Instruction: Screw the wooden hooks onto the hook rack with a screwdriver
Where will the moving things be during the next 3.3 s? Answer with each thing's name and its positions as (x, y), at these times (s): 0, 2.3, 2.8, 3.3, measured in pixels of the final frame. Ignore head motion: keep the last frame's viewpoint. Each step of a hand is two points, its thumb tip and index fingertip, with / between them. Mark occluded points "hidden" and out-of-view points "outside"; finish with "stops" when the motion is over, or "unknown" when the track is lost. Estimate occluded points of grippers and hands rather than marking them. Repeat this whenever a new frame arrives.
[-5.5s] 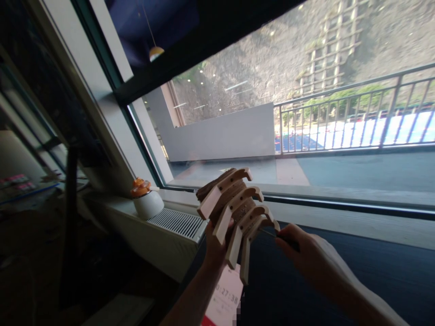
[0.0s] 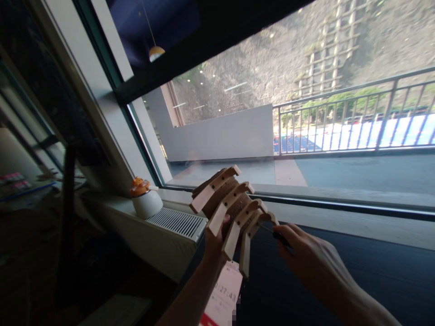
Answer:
black-handled screwdriver: (279, 236) (288, 231) (287, 233) (280, 232)
right hand: (284, 239)/(273, 234) (288, 233)/(284, 228) (286, 236)/(280, 231) (295, 236)/(278, 236)

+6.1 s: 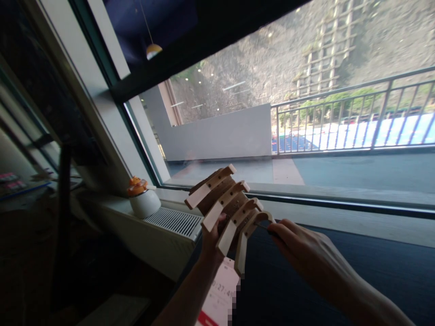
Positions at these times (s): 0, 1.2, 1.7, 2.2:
right hand: (278, 236)/(268, 235) (272, 228)/(273, 240) (279, 235)/(274, 238) (270, 234)/(273, 251)

